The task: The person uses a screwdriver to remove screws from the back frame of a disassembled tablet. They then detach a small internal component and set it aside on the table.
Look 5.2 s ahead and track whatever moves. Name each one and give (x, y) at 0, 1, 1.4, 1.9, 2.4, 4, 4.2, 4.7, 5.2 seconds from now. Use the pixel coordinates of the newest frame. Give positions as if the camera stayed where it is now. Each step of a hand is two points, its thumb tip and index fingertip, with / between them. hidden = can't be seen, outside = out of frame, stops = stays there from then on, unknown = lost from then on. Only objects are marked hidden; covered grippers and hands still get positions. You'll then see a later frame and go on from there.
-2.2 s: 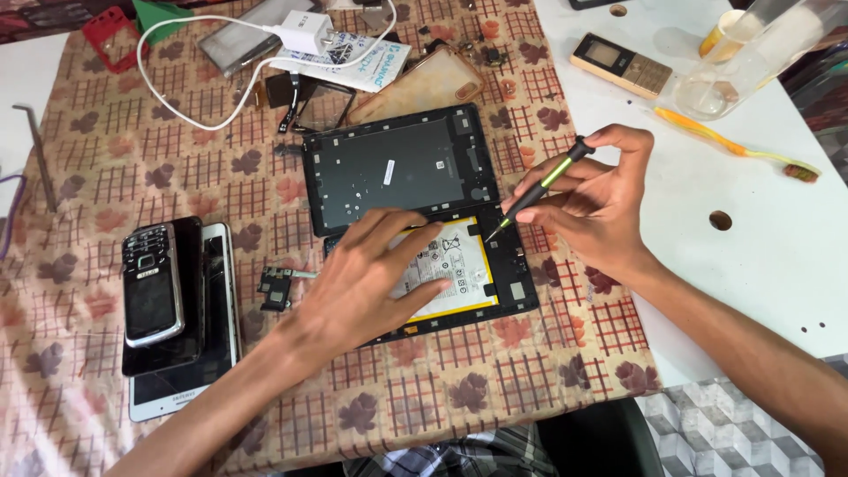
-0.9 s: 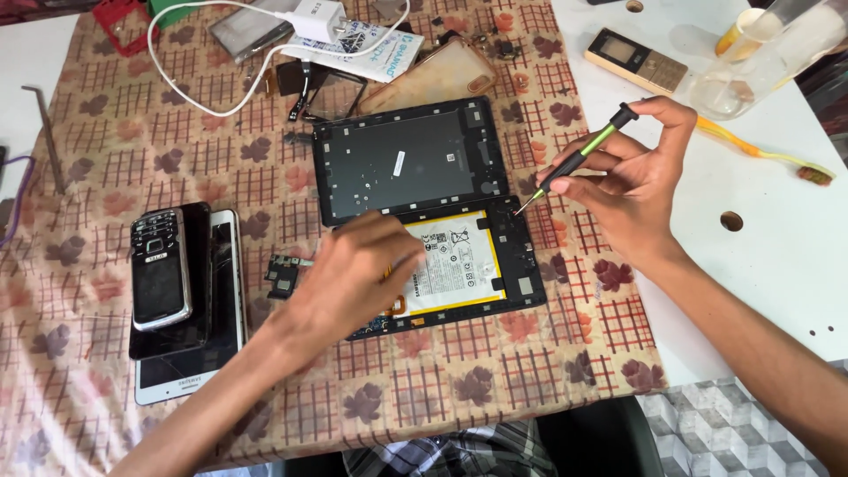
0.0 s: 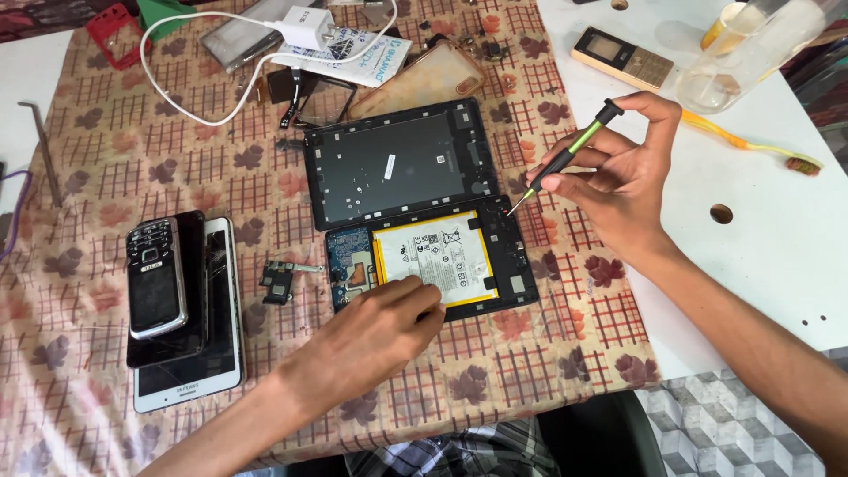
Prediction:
black and green screwdriver: (566, 156) (566, 154) (570, 153) (568, 153) (566, 154) (561, 163) (559, 160) (574, 187) (606, 250)
left hand: (392, 315)/(424, 314) (391, 313)/(427, 300) (336, 200)/(362, 196) (343, 171)/(341, 166) (343, 177)/(348, 168) outside outside (421, 346)/(425, 239) (415, 353)/(423, 239)
right hand: (549, 176)/(614, 120) (551, 175)/(619, 116) (552, 173)/(622, 115) (553, 172)/(620, 114) (551, 175)/(617, 115) (547, 184)/(606, 123) (548, 183)/(604, 123) (565, 206)/(618, 145) (600, 266)/(654, 222)

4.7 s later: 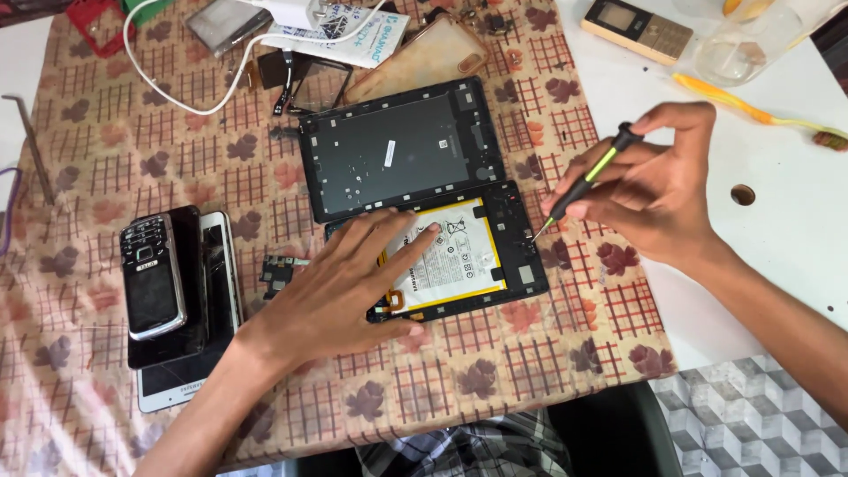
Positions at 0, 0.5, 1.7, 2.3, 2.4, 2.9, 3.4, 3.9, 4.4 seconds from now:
black and green screwdriver: (586, 180) (618, 246) (613, 342) (609, 220) (603, 210) (604, 219) (600, 234) (597, 230) (613, 215)
black plastic speaker cover strip: (517, 238) (517, 238) (517, 238) (517, 238) (517, 238) (517, 238) (517, 238) (517, 238) (517, 257)
left hand: (426, 346)/(429, 234) (420, 352)/(426, 234) (417, 356)/(428, 238) (417, 354)/(427, 237) (418, 353)/(427, 237) (418, 353)/(426, 236) (417, 351)/(424, 235) (448, 347)/(458, 237) (514, 316)/(513, 200)
right hand: (575, 199)/(635, 135) (612, 263)/(672, 219) (655, 377)/(591, 319) (596, 230)/(636, 183) (590, 222)/(634, 174) (590, 229)/(637, 186) (595, 245)/(639, 231) (596, 243)/(630, 232) (608, 227)/(636, 215)

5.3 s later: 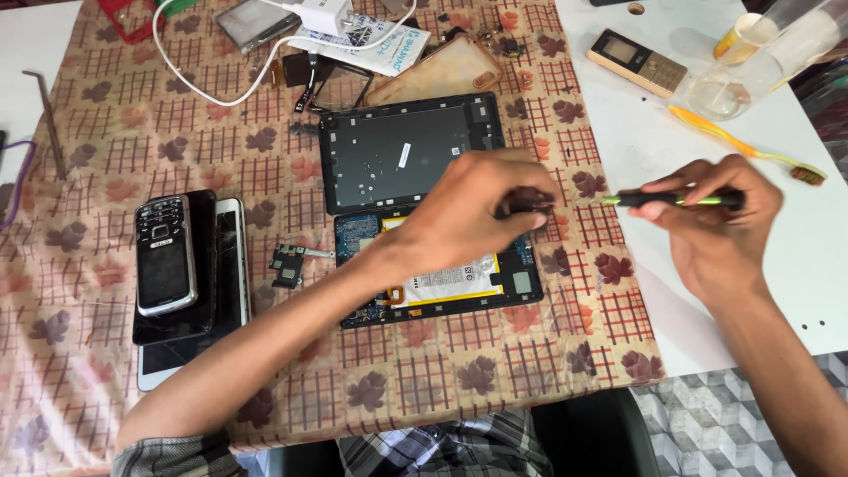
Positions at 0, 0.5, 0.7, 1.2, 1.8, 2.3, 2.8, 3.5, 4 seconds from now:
black and green screwdriver: (660, 200) (703, 178) (681, 185) (473, 240) (421, 234) (426, 226) (452, 229) (624, 175) (605, 196)
black plastic speaker cover strip: (525, 204) (571, 265) (565, 265) (545, 284) stops
left hand: (529, 224)/(550, 204) (563, 299)/(572, 296) (579, 345)/(597, 282) (347, 357)/(372, 196) (334, 340)/(369, 196) (342, 340)/(368, 196) (342, 344)/(368, 195) (328, 294)/(333, 171) (319, 286)/(348, 196)
right hand: (651, 201)/(683, 206) (698, 178)/(733, 192) (668, 190)/(699, 195) (476, 256)/(478, 245) (427, 247)/(429, 231) (431, 237)/(428, 224) (460, 240)/(462, 229) (617, 181)/(629, 182) (607, 204)/(608, 188)

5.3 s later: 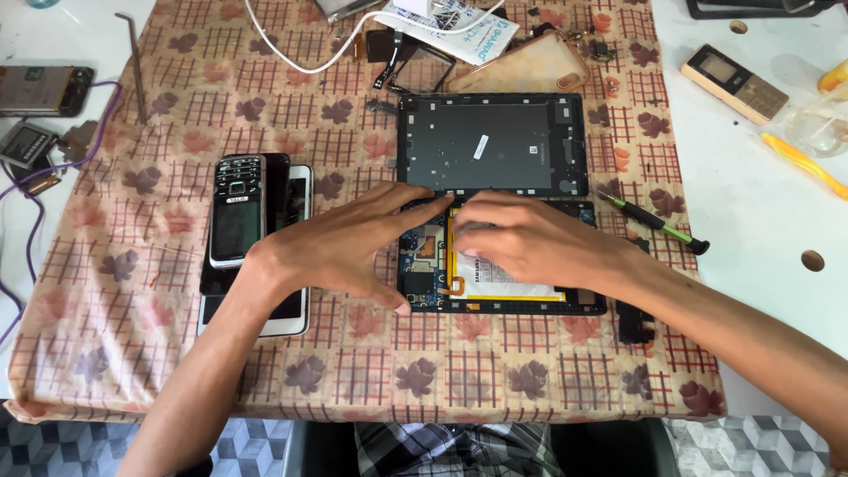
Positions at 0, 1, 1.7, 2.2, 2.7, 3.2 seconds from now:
left hand: (390, 315)/(445, 195) (398, 319)/(430, 164) (394, 318)/(433, 170) (392, 319)/(438, 169) (397, 319)/(429, 163) (397, 319)/(433, 162)
right hand: (485, 248)/(464, 249) (455, 256)/(441, 253) (464, 251)/(460, 254) (472, 255)/(443, 270) (459, 260)/(447, 266) (457, 252)/(451, 267)

